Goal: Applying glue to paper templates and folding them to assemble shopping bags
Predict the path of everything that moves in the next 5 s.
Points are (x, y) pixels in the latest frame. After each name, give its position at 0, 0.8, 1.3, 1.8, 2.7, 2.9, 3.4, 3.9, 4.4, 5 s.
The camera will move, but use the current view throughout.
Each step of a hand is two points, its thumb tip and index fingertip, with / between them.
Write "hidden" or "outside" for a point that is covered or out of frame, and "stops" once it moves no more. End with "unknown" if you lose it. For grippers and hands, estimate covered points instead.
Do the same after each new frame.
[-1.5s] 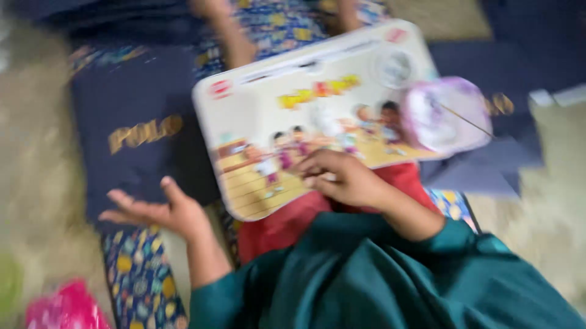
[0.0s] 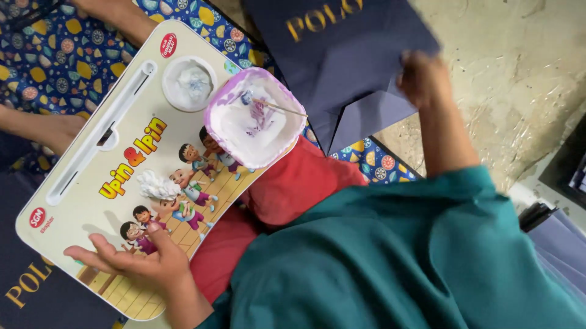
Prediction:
navy POLO paper bag: (339, 46) (344, 61) (355, 39) (73, 51) (50, 276) (54, 270) (66, 256) (70, 273) (90, 273) (88, 260)
left hand: (144, 224)/(94, 235) (158, 231)/(106, 237) (160, 243)/(116, 245) (143, 267)/(78, 292) (171, 303)/(125, 310) (169, 300)/(117, 307) (190, 286)/(191, 269) (193, 304)/(146, 279) (205, 306)/(160, 281) (149, 280)/(109, 280)
right hand: (407, 53)/(417, 64) (400, 109)/(426, 98) (432, 49)/(450, 41) (171, 52)/(210, 48) (168, 249)/(180, 207) (200, 240)/(196, 215) (216, 194)/(202, 182) (190, 245)/(174, 236) (125, 256)/(44, 260) (153, 255)/(105, 241)

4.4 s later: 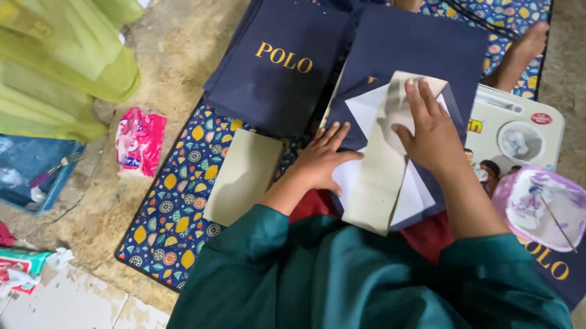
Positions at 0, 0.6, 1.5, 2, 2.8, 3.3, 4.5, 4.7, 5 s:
navy POLO paper bag: (403, 114) (405, 108) (393, 111) (388, 110) (419, 111) (407, 110) (417, 105) stops
beige cardboard insert: (243, 178) (243, 178) (232, 176) (250, 169) (374, 158) (483, 175) (409, 154) (406, 156) (405, 157)
left hand: (340, 196)/(360, 156) (352, 146)/(356, 120) (286, 127)/(265, 112) (242, 164)/(222, 161) (374, 166)/(374, 175) (370, 149)/(367, 111) (341, 124)/(347, 103) (342, 125)/(349, 104) (346, 125)/(353, 104)
right hand: (395, 130)/(407, 83) (394, 148)/(404, 112) (389, 150)/(396, 124) (392, 151)/(396, 127) (455, 187)/(468, 181) (523, 222)/(555, 209) (463, 179)/(479, 155) (460, 179)/(481, 160) (454, 179)/(475, 161)

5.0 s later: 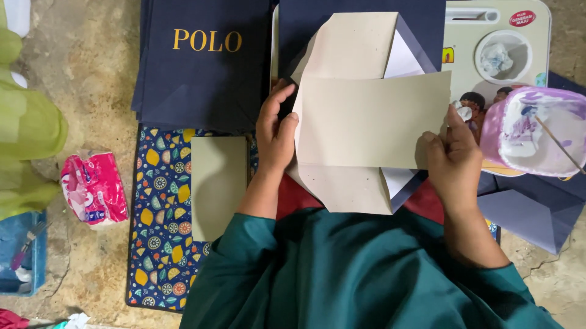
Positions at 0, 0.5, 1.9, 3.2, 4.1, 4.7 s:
beige cardboard insert: (374, 122) (376, 121) (389, 119) (371, 121) (363, 124) (366, 111)
left hand: (292, 115)/(292, 88) (304, 118)/(302, 92) (320, 123)/(321, 96) (327, 130)/(343, 104) (332, 132)/(322, 110) (324, 121)/(338, 94)
right hand: (433, 137)/(452, 108) (430, 136)/(446, 101) (450, 127)/(434, 107) (464, 118)/(466, 123) (380, 169)/(397, 92) (491, 133)/(517, 66)

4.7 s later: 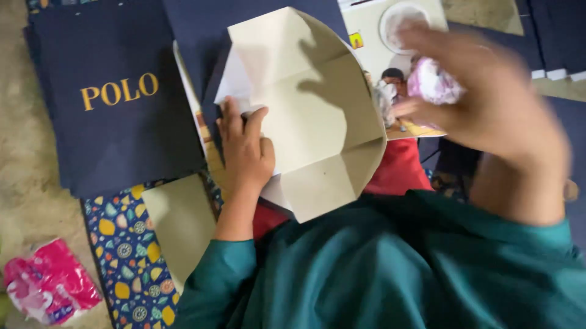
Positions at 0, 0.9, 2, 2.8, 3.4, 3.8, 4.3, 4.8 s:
navy POLO paper bag: (279, 78) (277, 76) (280, 72) (280, 77) (269, 85) (263, 91) (266, 89) (272, 88)
thin glue applicator stick: (471, 91) (477, 84) (469, 92) (501, 84) (251, 118) (263, 141) (246, 107) (255, 119)
left hand: (260, 139)/(265, 109) (254, 142)/(260, 112) (249, 145)/(255, 111) (242, 146)/(235, 111) (232, 145)/(214, 109) (233, 145)/(210, 110) (234, 144)/(217, 110) (235, 142)/(219, 110)
right hand: (403, 114)/(402, 46) (493, 100)/(504, 85) (502, 87)/(484, 97) (573, 72)/(557, 81) (249, 107)/(251, 109) (263, 149)/(263, 146) (249, 103)/(244, 111) (262, 118)/(257, 122)

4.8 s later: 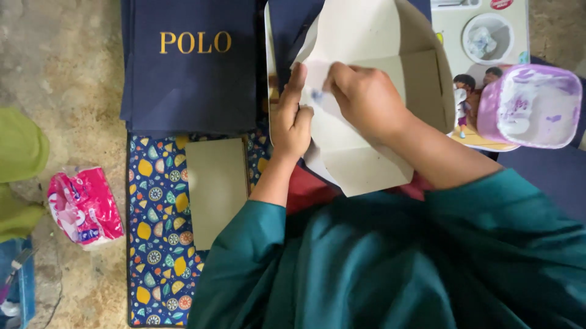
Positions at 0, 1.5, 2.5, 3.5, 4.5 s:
thin glue applicator stick: (324, 90) (531, 111) (384, 88) (370, 88) (329, 110)
right hand: (338, 87)/(332, 90) (548, 104)/(556, 104) (396, 84)/(394, 82) (379, 96)/(381, 96) (342, 102)/(340, 101)

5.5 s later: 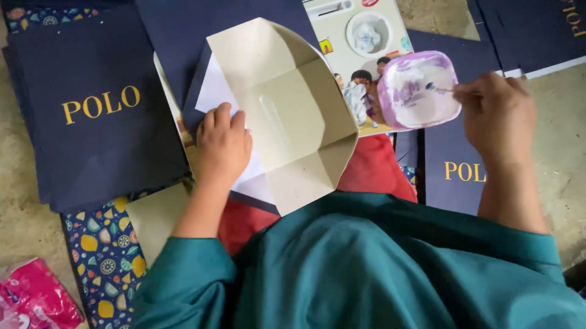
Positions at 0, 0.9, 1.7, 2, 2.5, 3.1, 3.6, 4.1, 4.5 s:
thin glue applicator stick: (449, 90) (433, 88) (310, 97) (325, 127) (311, 99) (440, 97) (449, 106) stops
left hand: (243, 132)/(239, 117) (241, 124)/(261, 105) (240, 119)/(260, 103) (241, 120)/(260, 104) (241, 121)/(260, 105) (243, 121)/(262, 103) (242, 121)/(255, 96) (244, 112)/(251, 90) (252, 132)/(243, 104)
right hand: (466, 92)/(463, 92) (454, 85)/(456, 85) (328, 93)/(324, 98) (338, 115)/(333, 121) (330, 100)/(322, 98) (455, 100)/(453, 98) (343, 94)/(331, 78) (292, 101)/(284, 72) (297, 104)/(288, 74)

